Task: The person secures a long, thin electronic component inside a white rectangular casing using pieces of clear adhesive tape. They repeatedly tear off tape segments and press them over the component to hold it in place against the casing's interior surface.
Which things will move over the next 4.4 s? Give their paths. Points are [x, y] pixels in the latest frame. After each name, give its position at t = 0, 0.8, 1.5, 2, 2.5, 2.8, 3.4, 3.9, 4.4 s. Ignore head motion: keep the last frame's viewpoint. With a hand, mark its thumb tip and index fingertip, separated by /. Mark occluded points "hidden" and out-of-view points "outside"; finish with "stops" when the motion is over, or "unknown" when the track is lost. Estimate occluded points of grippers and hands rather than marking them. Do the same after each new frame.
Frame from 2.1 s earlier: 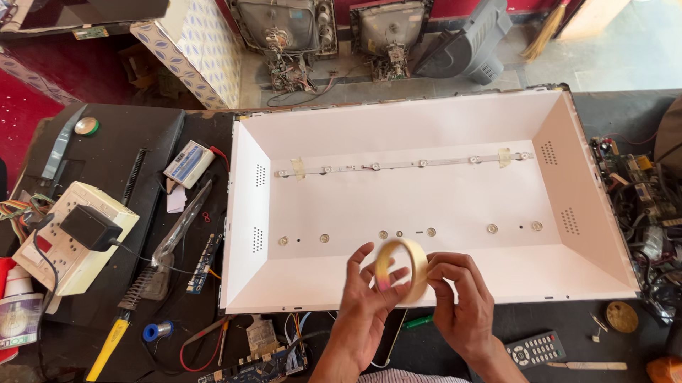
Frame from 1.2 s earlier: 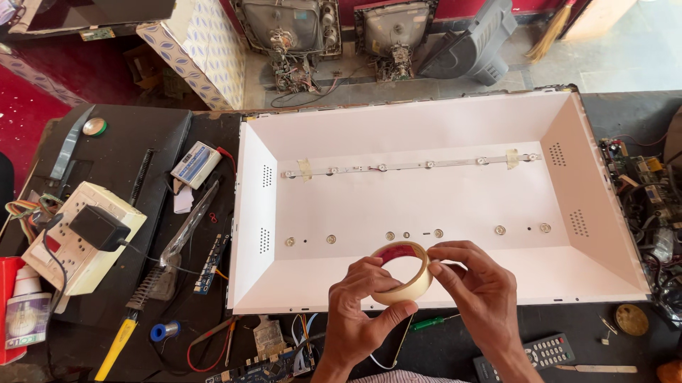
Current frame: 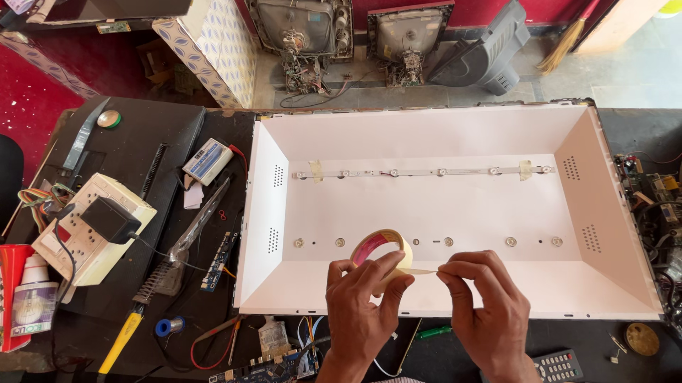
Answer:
roll of masking tape: [382, 255] [396, 300] hidden hidden hidden [361, 241] [350, 219] stops
piece of masking tape: [422, 271] hidden hidden hidden hidden [522, 251] [415, 172] [410, 168] [407, 169]
left hand: [415, 277]/[400, 254] [444, 349]/[440, 318] [405, 308]/[402, 284] [382, 301]/[381, 277] [390, 279]/[393, 258] [381, 256]/[386, 236] [380, 240]/[375, 205] [430, 220]/[413, 183] [430, 223]/[414, 184]
right hand: [446, 270]/[449, 268] [503, 316]/[517, 315] [507, 263]/[518, 261] [487, 248]/[494, 246] [511, 236]/[515, 234] [513, 237]/[514, 232] [412, 160]/[417, 163] [407, 162]/[412, 163] [406, 159]/[409, 162]

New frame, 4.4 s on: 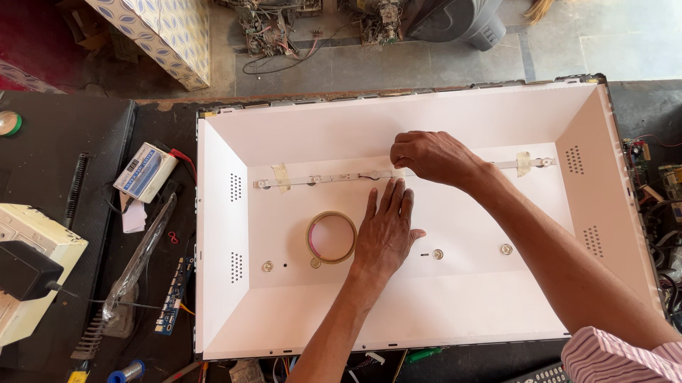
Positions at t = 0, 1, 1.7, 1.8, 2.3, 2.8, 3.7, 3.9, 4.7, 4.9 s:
roll of masking tape: [331, 237] [331, 237] [331, 237] [331, 237] [331, 237] [331, 237] [341, 209] [402, 228] [516, 274] [531, 280]
piece of masking tape: [399, 174] [396, 169] hidden hidden hidden [414, 174] stops
left hand: [424, 234]/[405, 189] [423, 230]/[405, 200] [427, 237]/[399, 163] [426, 236]/[402, 163] [417, 235]/[393, 168] [295, 188]/[289, 165] [365, 228]/[357, 222] [417, 262]/[416, 255] [481, 298]/[485, 291] [508, 311]/[511, 300]
right hand: [396, 160]/[400, 162] [394, 150]/[409, 141] [480, 174]/[483, 151] [515, 171]/[515, 151] [519, 186]/[533, 161] [516, 182]/[537, 164] [479, 274]/[491, 246] [487, 315]/[506, 277] [581, 361]/[584, 336] [583, 361]/[585, 332]

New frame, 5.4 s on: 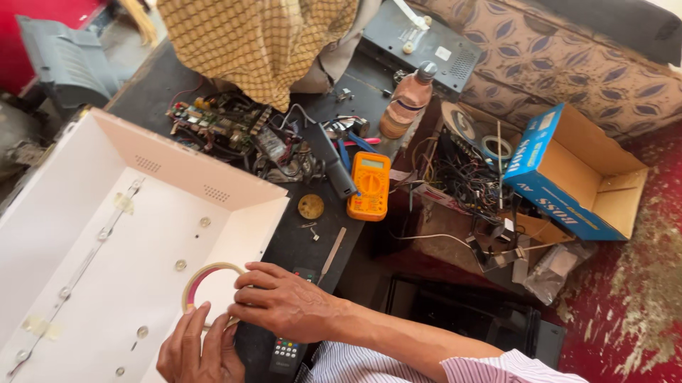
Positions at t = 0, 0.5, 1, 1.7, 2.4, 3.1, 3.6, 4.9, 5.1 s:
roll of masking tape: [215, 292] [243, 293] [255, 298] [222, 304] [98, 377] outside outside outside outside
left hand: [231, 321]/[222, 313] [164, 380]/outside [141, 341]/[84, 346] [121, 341]/[68, 341] outside outside outside outside outside
right hand: [253, 318]/[231, 309] [298, 309]/[256, 304] [292, 309]/[272, 302] [261, 308]/[245, 306] [147, 367]/[134, 356] outside/[142, 374] outside/[146, 357] [147, 382]/[154, 340] [148, 380]/[155, 341]

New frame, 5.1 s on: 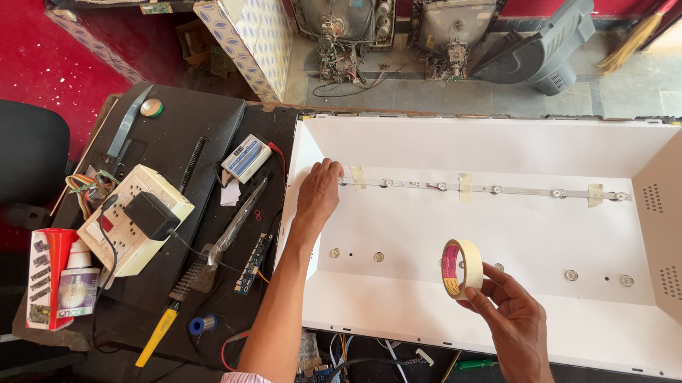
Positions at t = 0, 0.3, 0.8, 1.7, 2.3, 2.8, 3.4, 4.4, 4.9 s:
roll of masking tape: [462, 268] [460, 268] [457, 251] [441, 259] [483, 275] [481, 276] [500, 274] [522, 270] [521, 267]
left hand: [327, 183]/[337, 176] [330, 181]/[338, 174] [355, 192]/[354, 182] [377, 220]/[373, 196] [297, 228]/[275, 205] [297, 229]/[274, 206] [407, 260]/[405, 242] [434, 185]/[436, 182] [436, 184]/[436, 182]
right hand: [469, 289]/[480, 267] [467, 288]/[475, 266] [457, 282]/[460, 257] [448, 287]/[449, 270] [489, 302]/[492, 286] [487, 302]/[493, 287] [503, 301]/[508, 284] [524, 297]/[531, 282] [523, 295]/[531, 280]

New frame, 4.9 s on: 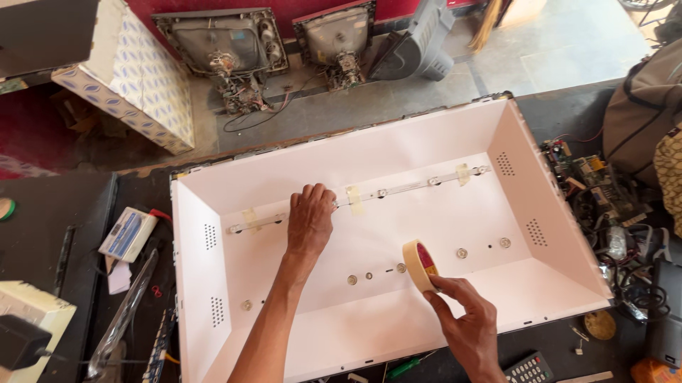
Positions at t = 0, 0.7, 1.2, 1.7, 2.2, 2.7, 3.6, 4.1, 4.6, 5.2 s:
roll of masking tape: [421, 267] [422, 268] [423, 268] [421, 264] [417, 254] [415, 242] stops
left hand: [334, 204]/[334, 203] [336, 207]/[334, 204] [334, 208]/[333, 204] [335, 208]/[333, 204] [343, 209]/[339, 194] [347, 190]/[352, 188] [353, 187]/[350, 189] [351, 187]/[351, 189] [363, 197]/[358, 193] [369, 197]/[365, 194]
right hand: [428, 293]/[431, 276] [429, 293]/[431, 277] [429, 292]/[432, 275] [429, 289]/[431, 274] [423, 280]/[425, 262] [417, 269]/[414, 256] stops

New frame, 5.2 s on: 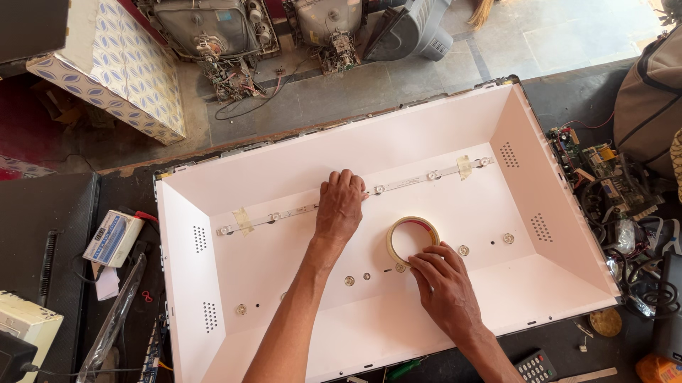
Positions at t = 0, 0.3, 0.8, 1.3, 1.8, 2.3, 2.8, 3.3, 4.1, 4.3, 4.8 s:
piece of masking tape: [464, 166] [464, 166] [464, 166] [464, 166] [460, 159] [460, 158] [459, 157] [462, 150] [431, 240] [431, 243] [435, 249]
left hand: [366, 193]/[362, 191] [365, 194]/[361, 190] [366, 198]/[363, 193] [393, 192]/[393, 183] [436, 206]/[437, 179] [436, 204]/[443, 178] [435, 203]/[442, 180] [432, 202]/[441, 181] [405, 193]/[413, 177] [384, 194]/[390, 176] [342, 202]/[342, 178]
right hand: [412, 271]/[409, 259] [412, 271]/[409, 259] [410, 272]/[407, 259] [461, 189]/[461, 174] [458, 176]/[458, 175] [461, 167]/[470, 165] [465, 151]/[471, 153] [469, 145]/[473, 145] [433, 257]/[436, 246] [436, 261]/[432, 247] [438, 250]/[442, 245]

